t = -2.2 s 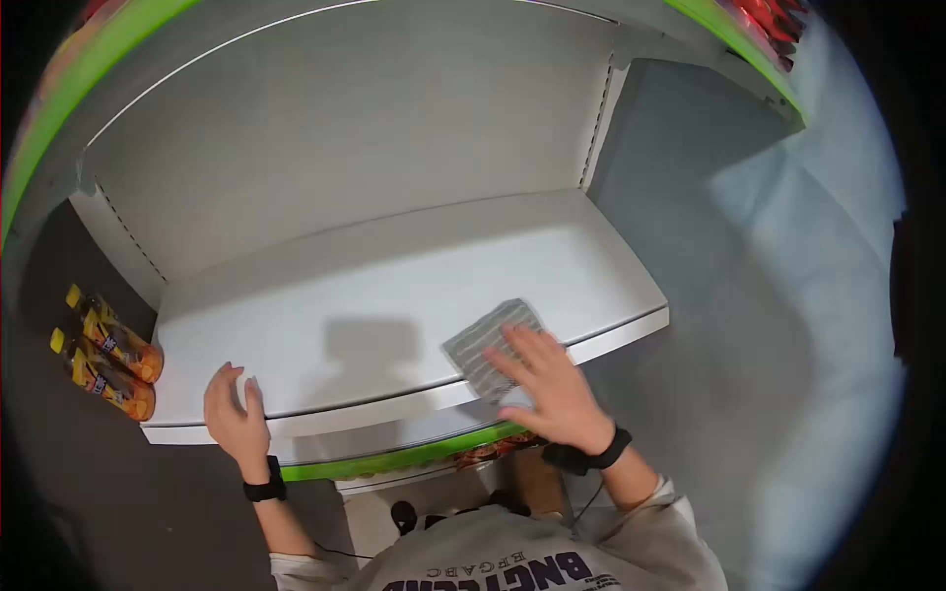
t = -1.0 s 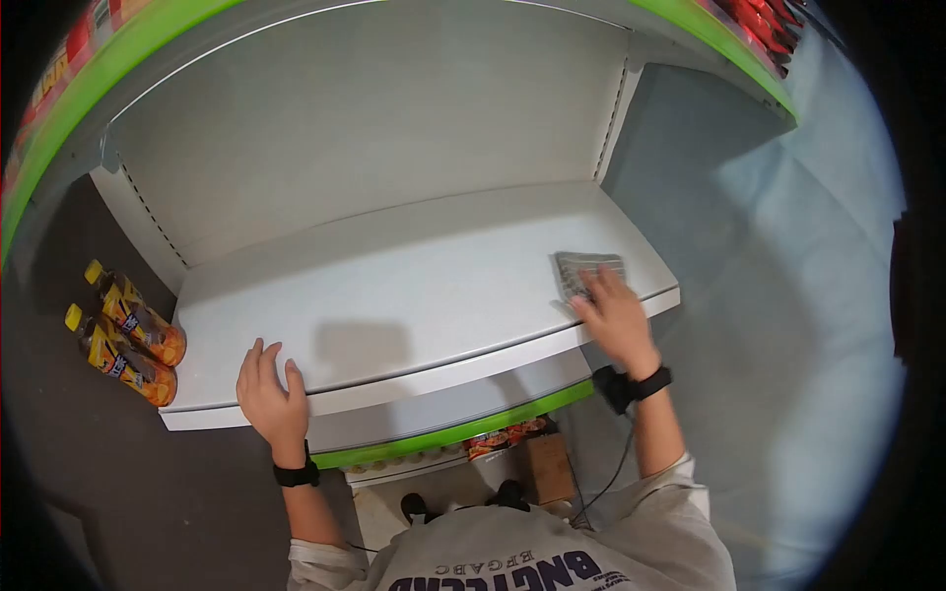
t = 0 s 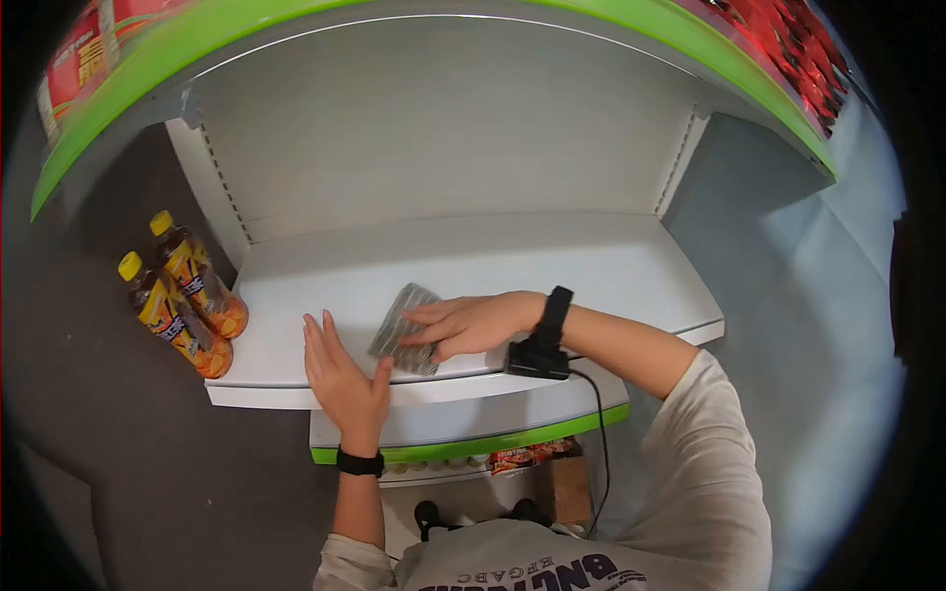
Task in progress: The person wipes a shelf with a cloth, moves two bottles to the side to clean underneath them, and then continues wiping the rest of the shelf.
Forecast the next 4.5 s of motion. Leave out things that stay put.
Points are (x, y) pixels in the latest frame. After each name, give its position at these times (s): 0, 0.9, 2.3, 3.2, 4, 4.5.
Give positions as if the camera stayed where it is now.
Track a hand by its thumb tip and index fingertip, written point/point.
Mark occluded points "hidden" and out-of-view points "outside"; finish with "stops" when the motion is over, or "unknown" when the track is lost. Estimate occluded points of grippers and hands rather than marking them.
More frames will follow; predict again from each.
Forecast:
gray striped cloth: (409, 328) (535, 230) (401, 352) (595, 259) (670, 323) (446, 351)
left hand: (391, 348)/(323, 314) (360, 352)/(329, 318) (391, 372)/(342, 320) (371, 351)/(359, 334) (371, 351)/(362, 334) (370, 349)/(348, 320)
right hand: (435, 364)/(402, 341) (534, 243)/(531, 235) (416, 378)/(389, 372) (590, 261)/(587, 258) (682, 340)/(663, 329) (458, 367)/(434, 369)

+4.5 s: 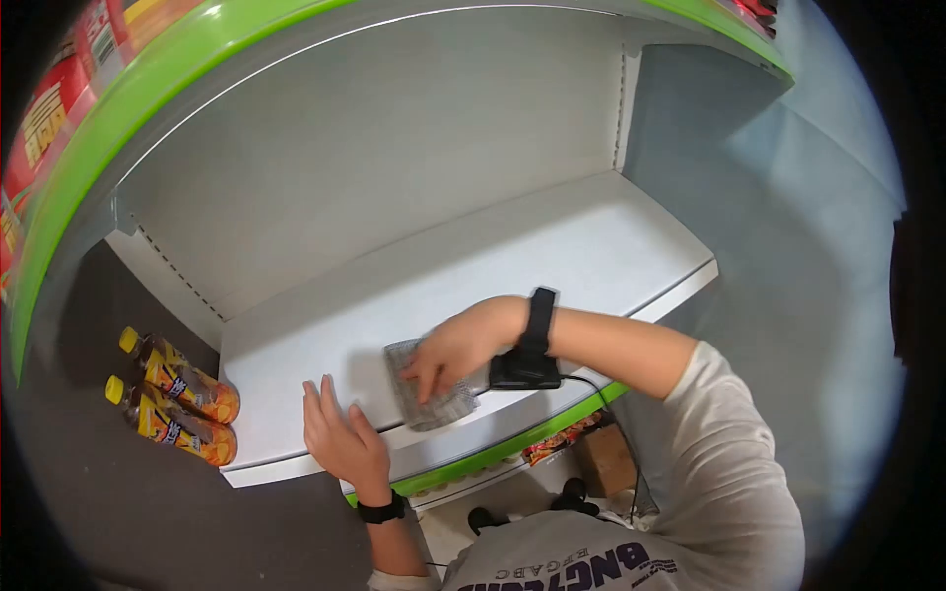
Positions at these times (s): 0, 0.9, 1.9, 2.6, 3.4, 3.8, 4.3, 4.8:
gray striped cloth: (427, 384) (378, 268) (660, 229) (606, 301) (343, 361) (302, 319) (362, 273) (567, 199)
left hand: (352, 404)/(324, 381) (350, 411)/(326, 385) (350, 408)/(335, 390) (356, 408)/(342, 391) (355, 404)/(323, 386) (359, 408)/(333, 391) (360, 407)/(341, 391) (355, 405)/(342, 390)
right hand: (442, 398)/(421, 405) (382, 263)/(387, 262) (683, 226)/(661, 226) (626, 313)/(601, 309) (363, 370)/(340, 374) (319, 312)/(312, 314) (381, 264)/(387, 264) (583, 201)/(584, 204)

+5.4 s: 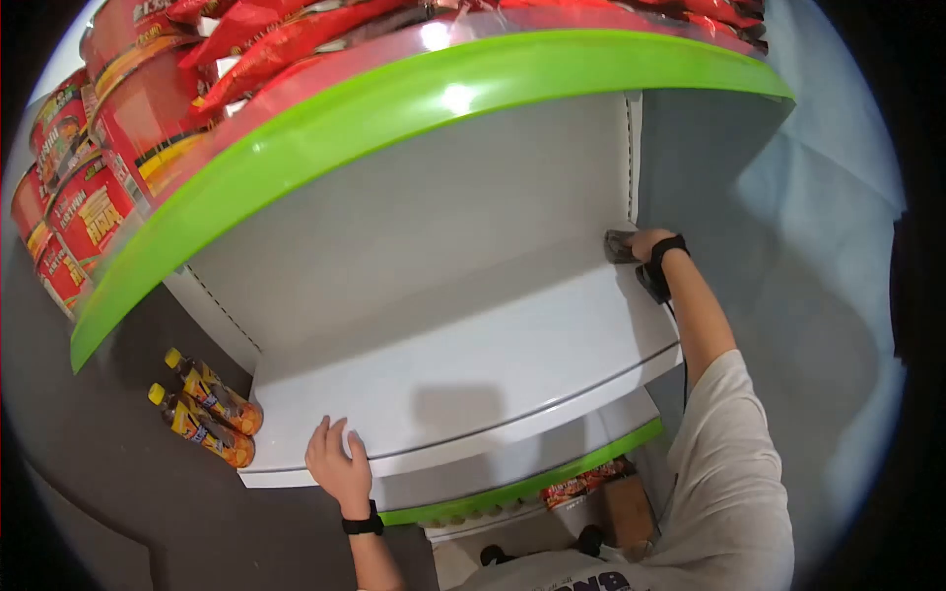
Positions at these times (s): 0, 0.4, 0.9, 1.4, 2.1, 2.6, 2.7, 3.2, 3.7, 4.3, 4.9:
gray striped cloth: (621, 247) (673, 288) (698, 324) (546, 376) (349, 414) (325, 348) (328, 337) (407, 300) (584, 232) (631, 265) (680, 340)
left hand: (352, 437)/(342, 423) (350, 436)/(340, 422) (349, 436)/(339, 422) (351, 437)/(339, 423) (355, 433)/(321, 417) (352, 438)/(335, 424) stops
right hand: (642, 251)/(633, 244) (692, 284)/(672, 284) (715, 319)/(694, 319) (570, 375)/(539, 383) (380, 423)/(346, 430) (342, 352)/(327, 342) (342, 342)/(334, 332) (390, 321)/(419, 307) (557, 249)/(587, 238) (616, 253)/(631, 262) (679, 339)/(678, 334)

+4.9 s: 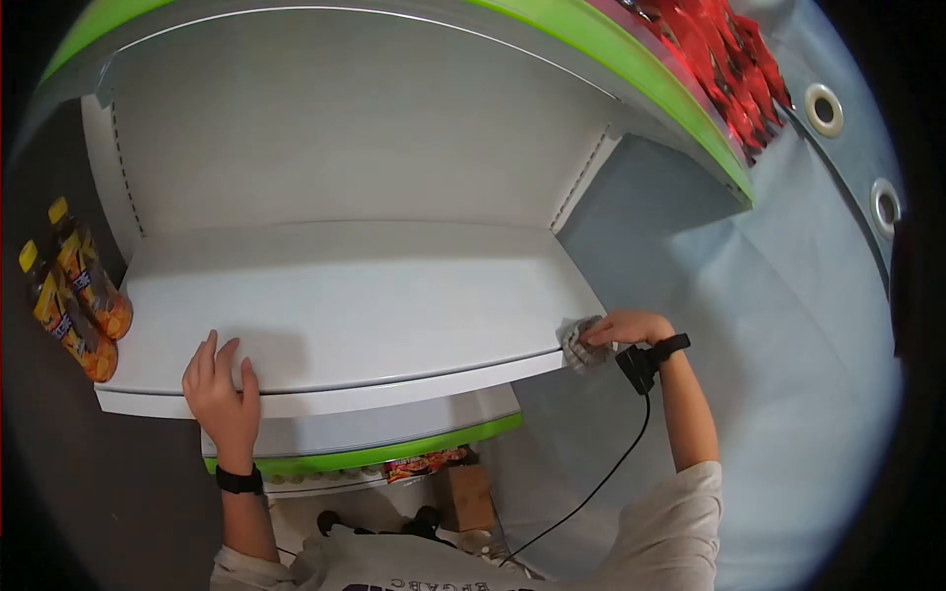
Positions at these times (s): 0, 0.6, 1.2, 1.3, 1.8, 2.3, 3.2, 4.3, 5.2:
gray striped cloth: (585, 343) (457, 353) (246, 346) (231, 335) (226, 269) (367, 234) (585, 309) (353, 369) (216, 301)
left hand: (239, 364)/(230, 344) (242, 365)/(230, 344) (253, 365)/(219, 338) (246, 361)/(212, 335) (244, 364)/(229, 342) (243, 363)/(234, 343) (239, 361)/(233, 343) (243, 359)/(232, 341) (234, 362)/(188, 325)
right hand: (588, 341)/(582, 338) (476, 369)/(452, 363) (267, 372)/(246, 370) (252, 362)/(234, 362) (244, 278)/(244, 273) (375, 233)/(382, 239) (605, 316)/(580, 309) (363, 365)/(340, 389) (235, 315)/(212, 310)

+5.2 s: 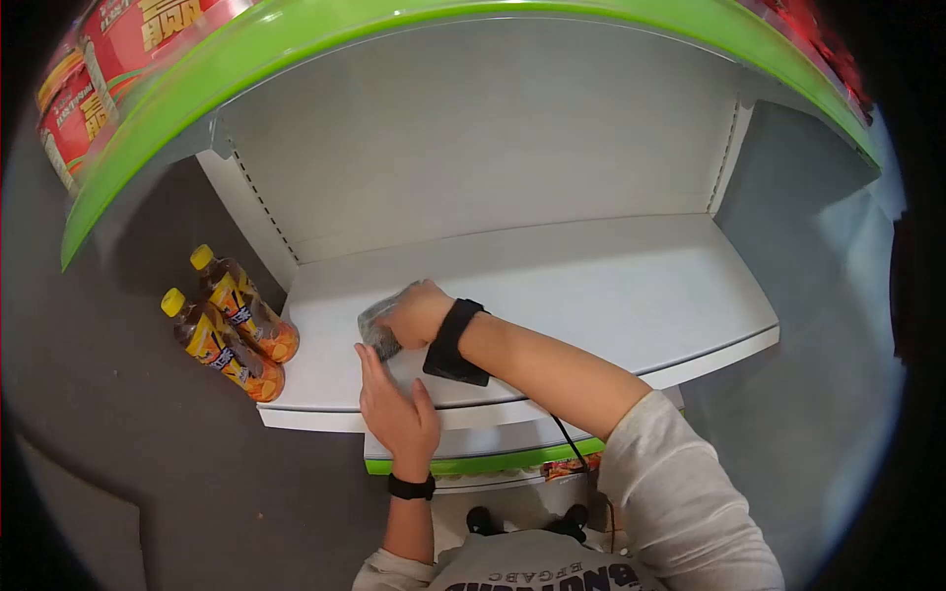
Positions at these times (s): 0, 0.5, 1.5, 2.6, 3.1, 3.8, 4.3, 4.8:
gray striped cloth: (389, 321) (474, 258) (714, 249) (677, 341) (461, 388) (415, 344) (467, 261) (619, 227)
left hand: (413, 379)/(363, 349) (416, 393)/(378, 350) (417, 392)/(404, 353) (410, 392)/(405, 357) (411, 383)/(399, 358) (435, 387)/(386, 350) (441, 386)/(398, 350) (435, 385)/(402, 352)
right hand: (410, 333)/(385, 329) (430, 275)/(440, 269) (739, 264)/(719, 251) (700, 352)/(667, 352) (483, 389)/(451, 410) (425, 359)/(418, 355) (450, 291)/(454, 284) (614, 244)/(620, 243)

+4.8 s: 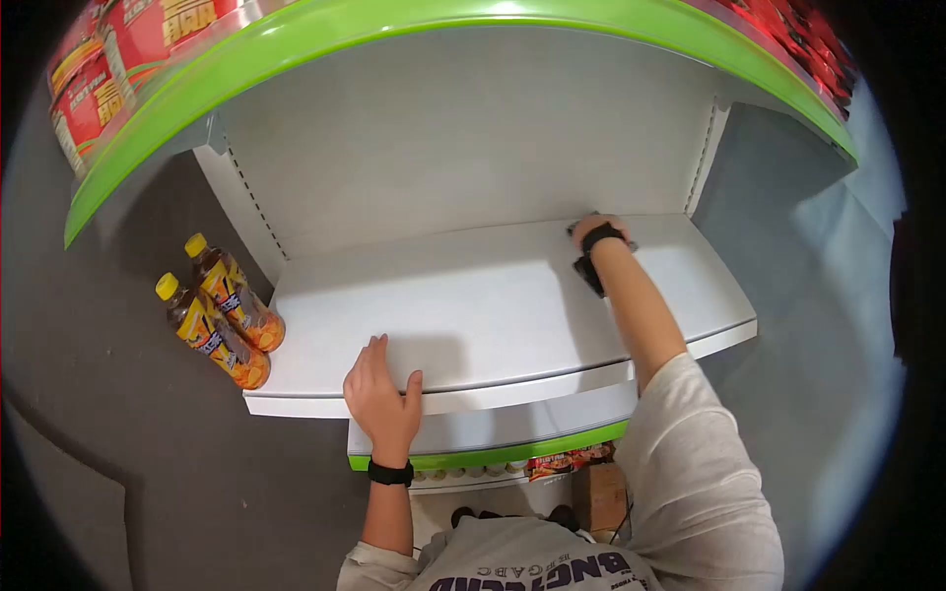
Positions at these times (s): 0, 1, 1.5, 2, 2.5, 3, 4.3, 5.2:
gray striped cloth: (596, 226) (717, 296) (700, 317) (531, 345) (404, 341) (405, 266) hidden (590, 359)
right hand: (591, 242)/(596, 242) (727, 301)/(710, 292) (714, 332)/(695, 320) (545, 370)/(519, 358) (421, 367)/(412, 339) (423, 288)/(422, 277) (712, 282)/(717, 281) (588, 383)/(586, 361)

